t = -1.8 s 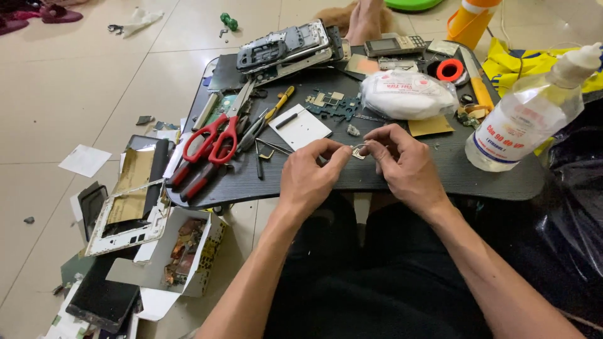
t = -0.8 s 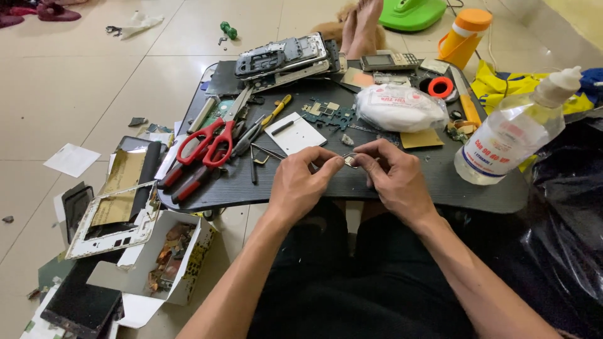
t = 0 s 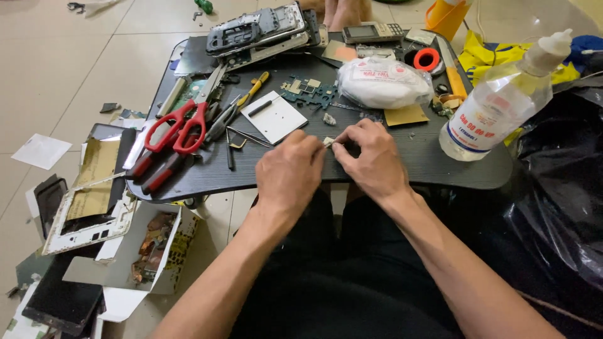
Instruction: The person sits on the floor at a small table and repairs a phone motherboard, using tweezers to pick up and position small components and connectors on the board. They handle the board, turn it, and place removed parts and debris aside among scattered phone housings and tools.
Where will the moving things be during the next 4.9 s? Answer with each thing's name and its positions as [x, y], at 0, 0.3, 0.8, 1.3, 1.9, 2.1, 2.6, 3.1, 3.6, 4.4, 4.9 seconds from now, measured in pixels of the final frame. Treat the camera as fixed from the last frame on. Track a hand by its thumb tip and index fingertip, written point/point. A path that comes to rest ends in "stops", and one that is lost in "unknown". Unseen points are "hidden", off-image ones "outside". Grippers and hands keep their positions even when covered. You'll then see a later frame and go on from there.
left hand: [322, 152]/[321, 151] [318, 148]/[317, 152] [322, 149]/[319, 149] [324, 149]/[324, 144] [319, 144]/[318, 140] [319, 145]/[320, 140] [320, 149]/[319, 148] [315, 150]/[313, 151] [316, 146]/[311, 149] [319, 150]/[315, 152] [313, 149]/[308, 150]
right hand: [335, 144]/[338, 145] [336, 145]/[338, 147] [337, 148]/[340, 146] [342, 142]/[339, 136] [345, 141]/[345, 116] [342, 143]/[345, 116] [341, 146]/[341, 115] [336, 150]/[340, 152] stops

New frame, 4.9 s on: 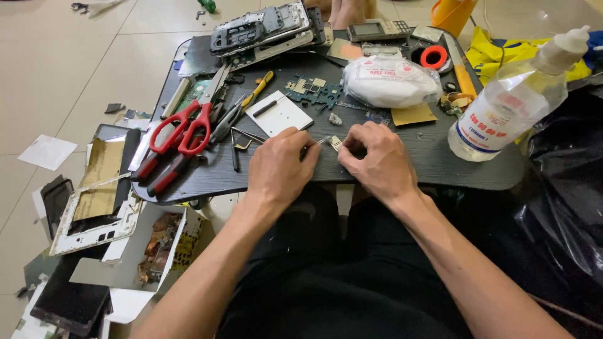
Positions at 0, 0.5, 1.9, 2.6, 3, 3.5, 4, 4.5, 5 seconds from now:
small silver circuit board piece: [335, 143] [334, 146] [333, 143] [335, 145] [337, 156] [338, 158] [332, 141] [335, 147] [335, 146]
small thin metal pry tool: [323, 140] [328, 147] [328, 150] [330, 153] [320, 136] [316, 130] [317, 134] [325, 144] [328, 145]
left hand: [315, 150]/[310, 151] [321, 152]/[317, 155] [322, 154]/[315, 156] [319, 155]/[317, 160] [307, 145]/[308, 147] [304, 141]/[305, 143] [307, 145]/[306, 146] [315, 153]/[317, 148] [320, 154]/[323, 152]
right hand: [340, 147]/[347, 151] [339, 151]/[346, 154] [340, 150]/[345, 153] [340, 149]/[347, 153] [327, 172]/[335, 151] [332, 171]/[340, 159] [338, 139]/[334, 137] [338, 151]/[348, 152] [339, 152]/[347, 154]

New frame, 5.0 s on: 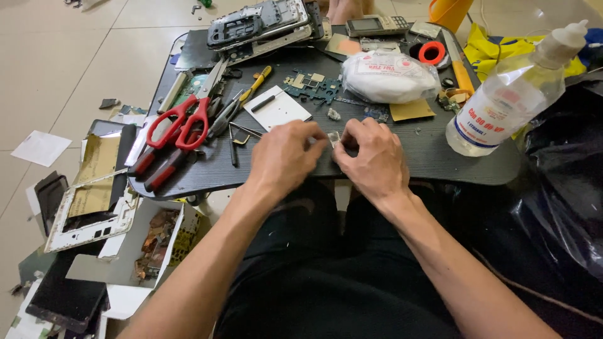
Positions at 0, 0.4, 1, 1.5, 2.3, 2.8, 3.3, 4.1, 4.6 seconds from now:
small silver circuit board piece: [334, 138] [335, 139] [337, 138] [357, 124] hidden hidden hidden hidden hidden
blue phone motherboard: [312, 87] [312, 87] [312, 87] [312, 87] [307, 88] [330, 126] [333, 127] [336, 132] [340, 132]
small thin metal pry tool: [329, 137] [329, 134] [323, 125] [317, 117] [307, 107] [305, 108] [317, 126] [318, 134] [322, 133]
left hand: [321, 145]/[323, 144] [318, 140]/[321, 138] [329, 148]/[328, 147] [308, 128]/[308, 125] [296, 118]/[299, 114] [296, 121]/[300, 116] [310, 136]/[315, 130] [309, 139]/[313, 134] [310, 143]/[315, 139]
right hand: [339, 145]/[347, 147] [338, 144]/[347, 148] [338, 145]/[349, 149] [357, 125]/[362, 123] [319, 100]/[325, 98] [356, 133]/[358, 128] [329, 139]/[335, 114] [329, 144]/[334, 121] [327, 144]/[336, 121]

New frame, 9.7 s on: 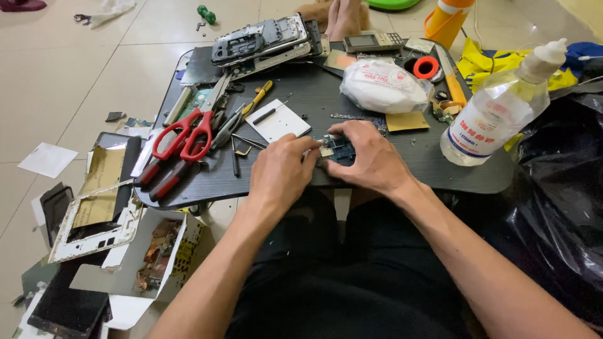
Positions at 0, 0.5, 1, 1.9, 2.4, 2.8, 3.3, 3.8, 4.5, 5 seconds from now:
left hand: [314, 151]/[318, 148] [318, 160]/[319, 157] [312, 154]/[315, 150] [310, 154]/[315, 147] [312, 157]/[317, 153] [304, 156]/[311, 150] [301, 153]/[308, 146] [307, 152]/[314, 148] [310, 157]/[315, 151] [314, 157]/[319, 153]
right hand: [325, 164]/[331, 131] [325, 164]/[332, 132] [325, 166]/[330, 138] [324, 159]/[333, 133] [324, 154]/[336, 132] [326, 156]/[340, 135] [326, 155]/[343, 136] [326, 156]/[340, 137] [349, 156]/[334, 140] [325, 160]/[335, 121]

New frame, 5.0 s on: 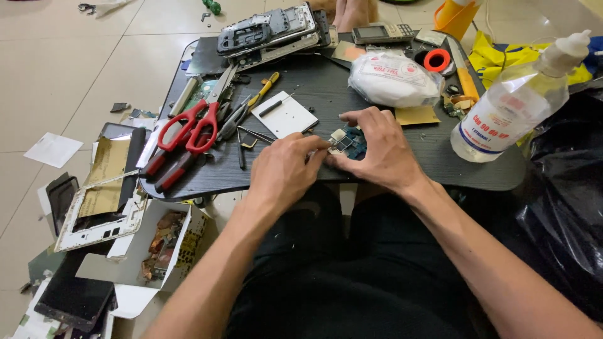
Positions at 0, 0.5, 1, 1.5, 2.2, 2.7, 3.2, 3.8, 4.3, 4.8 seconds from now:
blue phone motherboard: [348, 142] [346, 147] [344, 145] [338, 135] stops
left hand: [321, 153]/[326, 149] [324, 158]/[331, 157] [324, 159]/[329, 157] [320, 157]/[323, 149] [313, 148]/[317, 146] [319, 151]/[321, 151] [322, 150]/[323, 146] [311, 147]/[314, 142] [303, 146]/[308, 141] [307, 152]/[309, 149]
right hand: [331, 156]/[341, 116] [326, 166]/[334, 116] [325, 170]/[335, 118] [331, 148]/[348, 126] [329, 156]/[345, 127] [328, 159]/[343, 129] [327, 157]/[341, 128] [331, 159]/[341, 127] stops

